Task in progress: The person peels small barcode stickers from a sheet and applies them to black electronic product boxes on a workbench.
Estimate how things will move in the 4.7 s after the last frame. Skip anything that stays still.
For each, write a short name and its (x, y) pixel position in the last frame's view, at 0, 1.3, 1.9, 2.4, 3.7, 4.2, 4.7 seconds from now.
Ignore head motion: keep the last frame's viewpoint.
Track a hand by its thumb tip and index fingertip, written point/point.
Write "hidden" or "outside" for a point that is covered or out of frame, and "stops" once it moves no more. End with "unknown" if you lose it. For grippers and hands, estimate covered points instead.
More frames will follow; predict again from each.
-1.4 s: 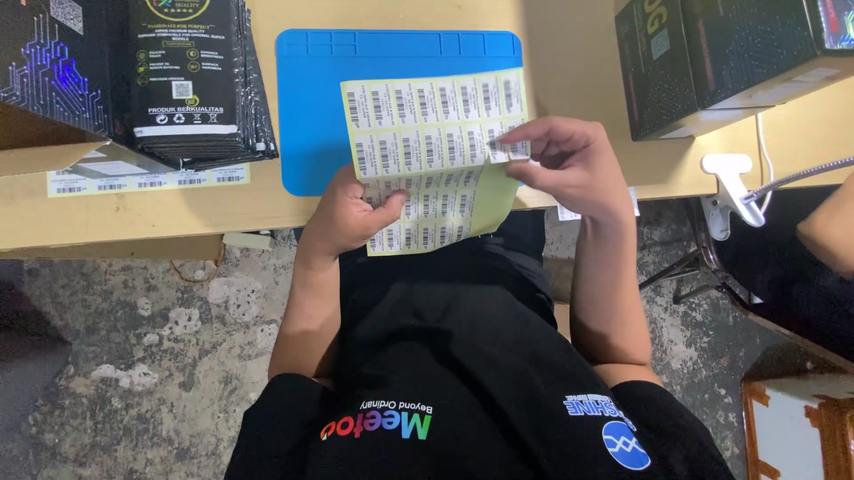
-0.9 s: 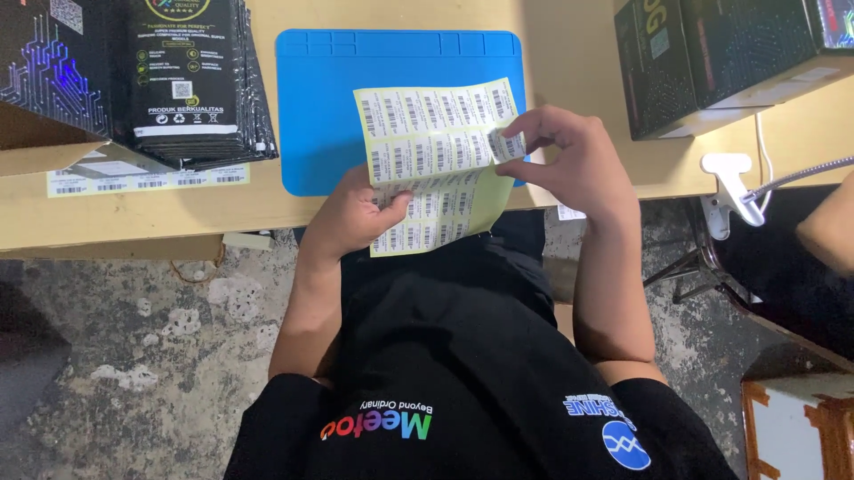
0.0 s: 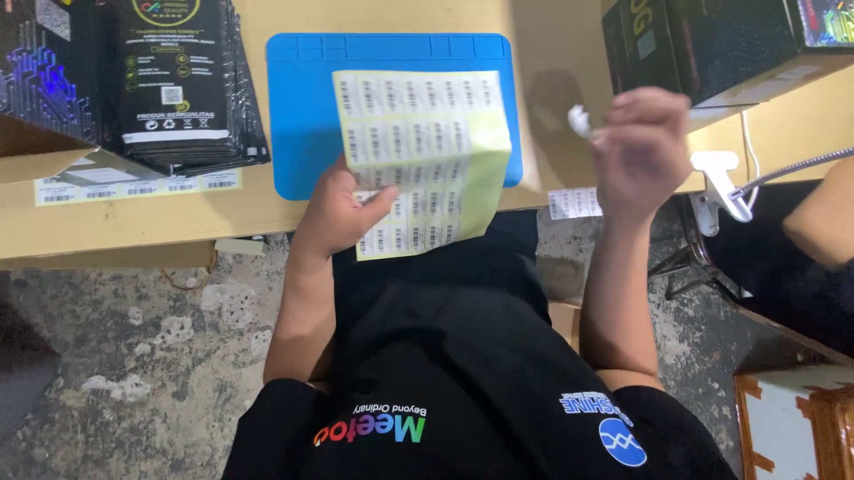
small white barcode sticker: (579, 121) (544, 201) stops
right hand: (582, 136)/(592, 137) (537, 202)/(552, 176) (539, 201)/(555, 173) (536, 202)/(551, 176) (532, 204)/(536, 179) (533, 209)/(534, 183) (525, 210)/(528, 187)

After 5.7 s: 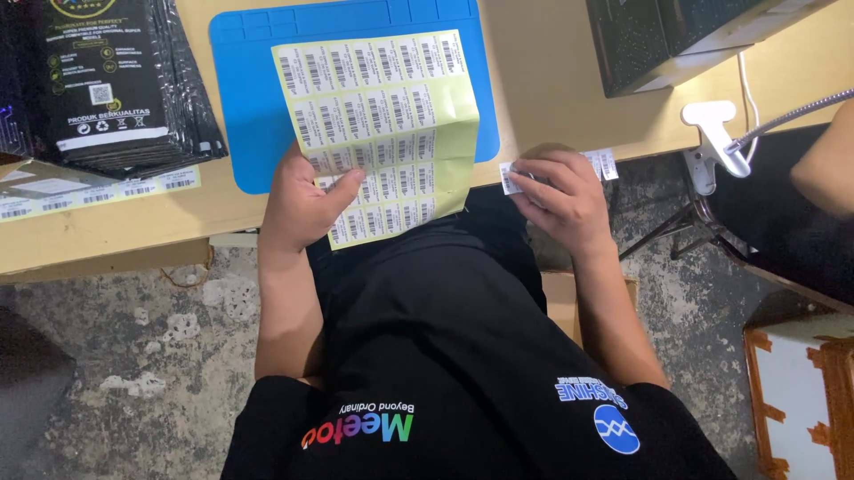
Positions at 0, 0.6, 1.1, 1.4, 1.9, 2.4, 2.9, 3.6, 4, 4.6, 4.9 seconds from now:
yellow sheet of barcode stickers: (379, 139) (399, 151) (410, 159) (411, 163) (409, 155) (408, 164) stops
small white barcode sticker: (518, 177) (497, 199) stops
small white barcode sticker: (450, 55) (494, 92) (503, 120) (500, 125) (504, 130) (501, 139) (499, 137) (499, 140) (506, 142) (493, 150) (492, 153)
left hand: (358, 167)/(359, 128) (356, 182)/(359, 138) (360, 184)/(366, 137) (362, 186)/(368, 139) (366, 184)/(373, 137) (361, 190)/(371, 146) (366, 188)/(372, 139) (363, 184)/(369, 128) (367, 186)/(371, 132) (366, 186)/(374, 139) (370, 184)/(376, 141)
right hand: (509, 191)/(508, 177) (489, 153)/(503, 78) (479, 159)/(491, 116) (481, 154)/(488, 119) (478, 156)/(486, 128) (480, 163)/(482, 154) (472, 159)/(475, 140) (481, 156)/(493, 122) (483, 155)/(504, 131) (474, 183)/(485, 149) (475, 177)/(486, 144)

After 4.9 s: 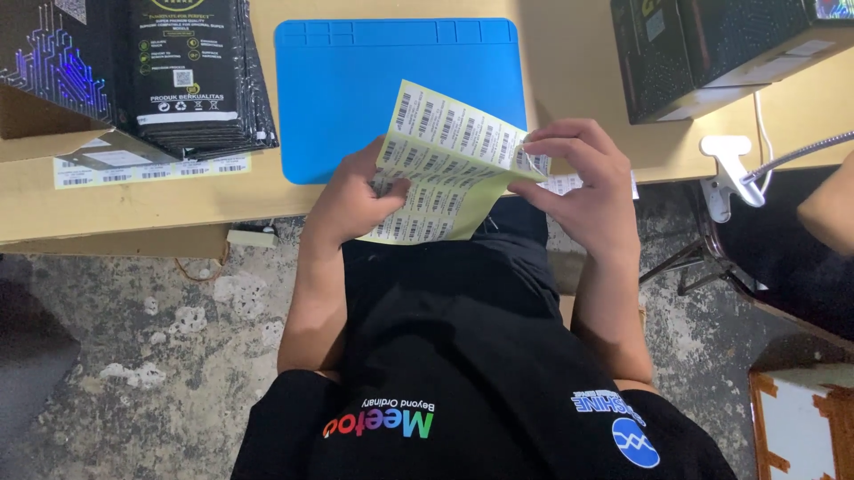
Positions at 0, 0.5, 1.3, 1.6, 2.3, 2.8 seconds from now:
small white barcode sticker: (531, 156) (536, 156) (536, 148) (533, 154) (524, 134) (522, 133)
right hand: (512, 177)/(527, 146) (527, 174)/(543, 149) (526, 163)/(529, 153) (529, 167)/(530, 160) (526, 143)/(527, 129) (524, 137)/(522, 131)

